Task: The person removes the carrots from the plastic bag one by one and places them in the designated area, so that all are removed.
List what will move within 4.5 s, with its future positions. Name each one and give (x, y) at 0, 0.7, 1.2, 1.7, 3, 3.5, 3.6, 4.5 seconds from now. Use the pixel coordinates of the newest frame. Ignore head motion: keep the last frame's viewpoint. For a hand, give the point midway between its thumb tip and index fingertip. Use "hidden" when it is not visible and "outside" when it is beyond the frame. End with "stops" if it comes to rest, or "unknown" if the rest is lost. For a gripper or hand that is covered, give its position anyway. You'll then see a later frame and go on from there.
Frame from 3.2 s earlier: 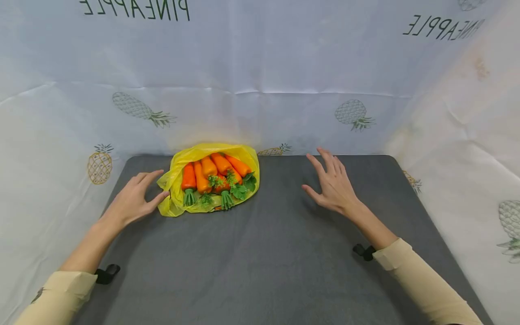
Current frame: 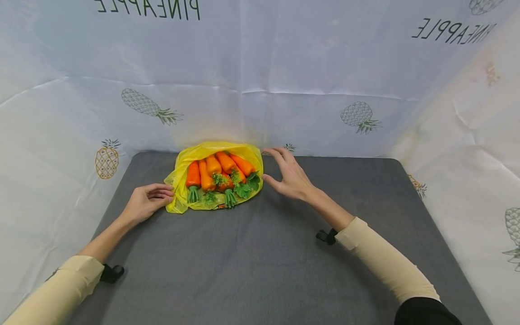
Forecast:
orange toy carrot: (227, 162) (227, 162) (227, 162) (227, 162) (226, 161) (228, 160) (230, 161) (242, 160)
right hand: (262, 164) (244, 164) (234, 163) (228, 163) (225, 164) (230, 162) (232, 162) (248, 164)

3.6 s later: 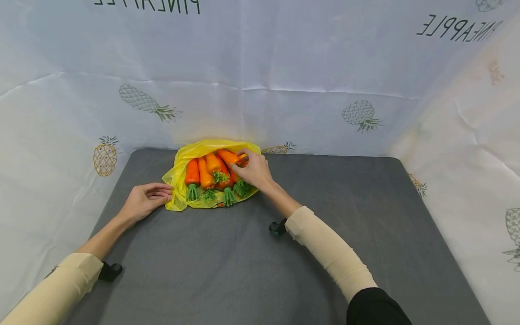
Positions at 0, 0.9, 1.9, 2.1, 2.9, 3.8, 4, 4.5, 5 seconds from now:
orange toy carrot: (230, 159) (242, 159) (283, 157) (286, 160) (287, 166) (283, 168) stops
right hand: (232, 160) (248, 163) (290, 161) (293, 165) (294, 172) (287, 177) (285, 177) (285, 176) (284, 167)

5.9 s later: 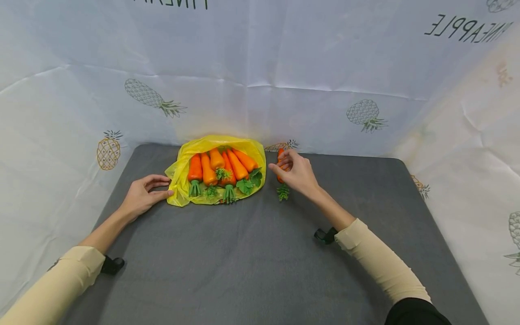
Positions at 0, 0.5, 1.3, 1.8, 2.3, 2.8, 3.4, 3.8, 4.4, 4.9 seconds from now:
left hand: (168, 188) (169, 192) stops
right hand: (275, 163) (269, 165) (257, 166) (255, 165) (243, 163) (228, 159) (215, 157) (211, 159) (212, 160) (217, 159)

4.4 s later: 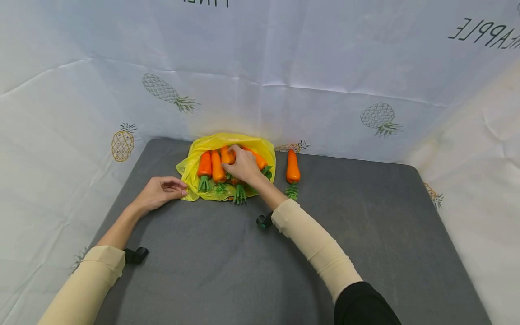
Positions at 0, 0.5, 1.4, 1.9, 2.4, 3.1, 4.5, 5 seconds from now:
orange toy carrot: (228, 157) (230, 156) (235, 159) (238, 159) (240, 161) (247, 157) (313, 158) (313, 162)
right hand: (222, 158) (228, 156) (236, 159) (242, 162) (245, 164) (253, 161) (319, 162) (319, 166)

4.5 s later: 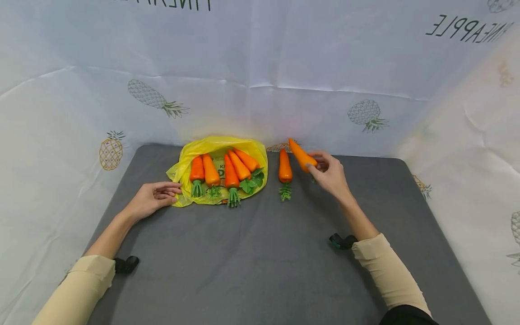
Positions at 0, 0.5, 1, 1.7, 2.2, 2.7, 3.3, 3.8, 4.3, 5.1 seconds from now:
right hand: (309, 160) (309, 165) (306, 171) (303, 173) (301, 163) (283, 158) (260, 157) (238, 162) (230, 165) (222, 176)

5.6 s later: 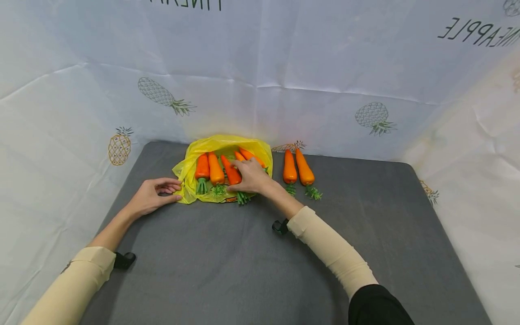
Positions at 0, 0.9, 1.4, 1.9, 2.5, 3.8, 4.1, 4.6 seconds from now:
red-orange toy carrot: (232, 172) (230, 166) (229, 164) (234, 168) (256, 156) (321, 158) (321, 162) (320, 169)
right hand: (226, 178) (229, 170) (229, 169) (235, 174) (259, 164) (324, 164) (325, 168) (324, 174)

